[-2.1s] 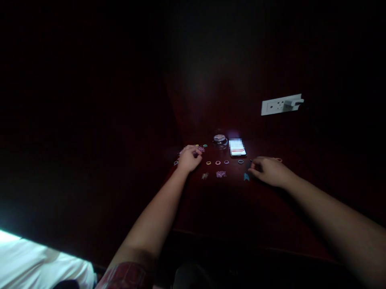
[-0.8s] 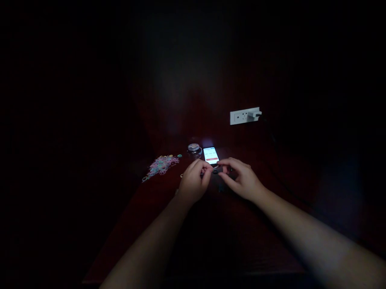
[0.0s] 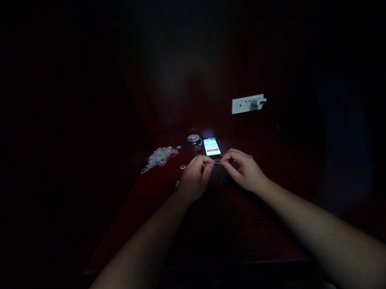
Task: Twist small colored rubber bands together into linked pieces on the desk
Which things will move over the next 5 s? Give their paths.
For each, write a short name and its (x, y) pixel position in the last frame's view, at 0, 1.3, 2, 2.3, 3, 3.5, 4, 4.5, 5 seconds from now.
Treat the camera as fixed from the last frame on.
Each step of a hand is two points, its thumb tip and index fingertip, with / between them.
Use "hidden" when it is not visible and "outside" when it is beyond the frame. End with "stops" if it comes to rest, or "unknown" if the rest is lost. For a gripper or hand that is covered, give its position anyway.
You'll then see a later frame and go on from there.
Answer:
small yellow rubber band: (217, 162) (217, 166) (217, 168) (217, 169) (217, 171) (214, 173) (171, 175) (179, 181) (180, 182)
left hand: (211, 164)/(214, 164) (212, 168)/(213, 169) (213, 170)/(214, 170) (213, 169)/(214, 169) (213, 173)/(215, 169) (209, 173)/(211, 172) (169, 180)/(170, 180) (175, 184)/(174, 186) (174, 188)/(181, 179)
right hand: (223, 163)/(222, 165) (223, 168)/(221, 169) (222, 170)/(222, 171) (222, 172)/(223, 173) (222, 172)/(223, 175) (218, 174)/(218, 175) (220, 171)/(219, 167) (223, 166)/(220, 166) (215, 184)/(205, 184)

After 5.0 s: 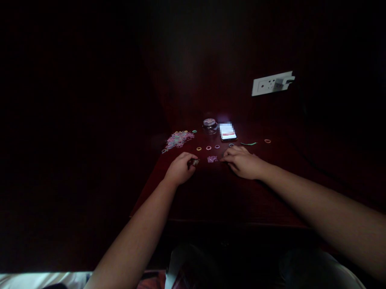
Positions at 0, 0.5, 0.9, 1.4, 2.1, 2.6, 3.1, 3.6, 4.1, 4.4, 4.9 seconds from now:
left hand: (191, 166)/(198, 159) (191, 166)/(201, 156) (195, 164)/(203, 160) (196, 163)/(202, 161) (180, 154)/(172, 150) (178, 152)/(170, 148) (171, 153)/(171, 150) (175, 151)/(175, 152) (175, 150)/(176, 151) (174, 151)/(175, 149) (179, 150)/(178, 151)
right hand: (230, 164)/(220, 164) (229, 168)/(224, 171) (227, 175)/(225, 177) (226, 174)/(223, 177) (228, 165)/(228, 167) (229, 163)/(229, 164) (230, 162)/(231, 164) (231, 160)/(232, 162) (232, 158)/(233, 161) stops

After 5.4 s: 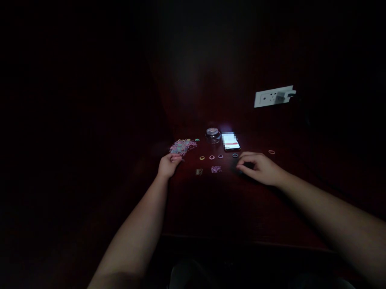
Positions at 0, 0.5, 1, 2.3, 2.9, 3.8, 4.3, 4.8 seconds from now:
small pale purple rubber band: (182, 159) (190, 153) (193, 153) (217, 156) (228, 159) stops
left hand: (183, 158)/(180, 157) (189, 154)/(184, 151) (193, 153)/(188, 150) (187, 154)/(184, 147) (225, 161)/(226, 156) (225, 162)/(225, 161) stops
right hand: (238, 167)/(239, 171) (226, 161)/(224, 162) (195, 154)/(194, 156) (221, 155)/(220, 156) (235, 161)/(233, 161) (232, 164)/(231, 163) (233, 161)/(233, 162) (234, 161)/(233, 164)

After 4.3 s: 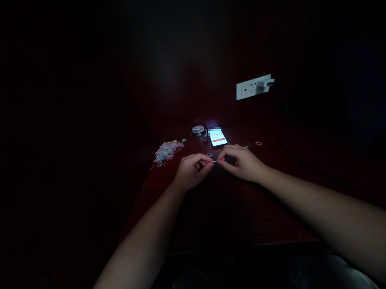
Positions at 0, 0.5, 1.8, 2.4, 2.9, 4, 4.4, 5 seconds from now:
small pale purple rubber band: (215, 161) (215, 162) (217, 162) (216, 161) (217, 162) (210, 168) hidden hidden
left hand: (212, 164)/(212, 162) (210, 163)/(210, 162) (211, 164)/(212, 165) (205, 159)/(206, 159) (202, 161)/(202, 160) (199, 170)/(200, 168) (200, 176)/(206, 167) (205, 171)/(207, 168)
right hand: (220, 162)/(220, 162) (221, 161)/(221, 164) (223, 161)/(222, 164) (222, 161)/(222, 164) (221, 161)/(220, 163) (220, 178)/(209, 172) (221, 178)/(209, 173) (220, 179)/(208, 175)

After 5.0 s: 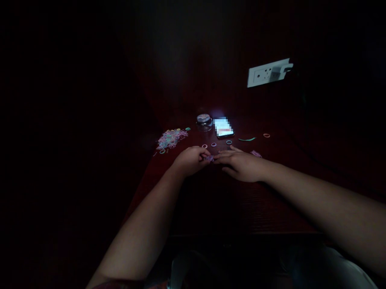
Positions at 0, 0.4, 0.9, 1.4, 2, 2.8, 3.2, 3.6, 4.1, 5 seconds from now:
left hand: (209, 161)/(211, 158) (201, 156)/(203, 154) (201, 160)/(205, 157) (180, 146)/(184, 146) (164, 151)/(163, 153) (209, 155)/(208, 157) (214, 159)/(213, 160) (212, 159)/(212, 161) (214, 159)/(214, 160) (210, 159)/(210, 160)
right hand: (224, 169)/(212, 165) (224, 169)/(212, 163) (224, 168)/(211, 162) (226, 166)/(214, 160) (226, 162)/(216, 159) (220, 162)/(215, 157) (220, 159)/(219, 160) (223, 157)/(223, 159) (222, 157)/(221, 160) (225, 156)/(222, 154)

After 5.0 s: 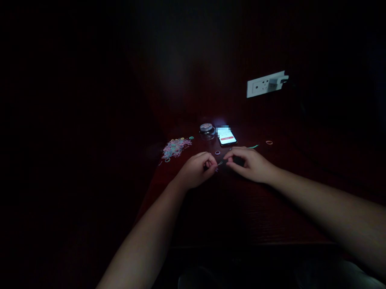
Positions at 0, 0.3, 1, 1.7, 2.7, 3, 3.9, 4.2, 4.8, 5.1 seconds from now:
small yellow-green rubber band: (220, 164) (222, 165) (224, 165) (222, 165) (192, 168) (194, 170) (196, 171) hidden hidden hidden
left hand: (215, 166)/(215, 167) (217, 166)/(218, 167) (220, 168)/(220, 166) (219, 167)/(219, 167) (188, 169)/(188, 169) (191, 172)/(191, 172) (192, 174)/(202, 167) (183, 169)/(188, 163) (180, 162)/(177, 156) (178, 160)/(176, 157)

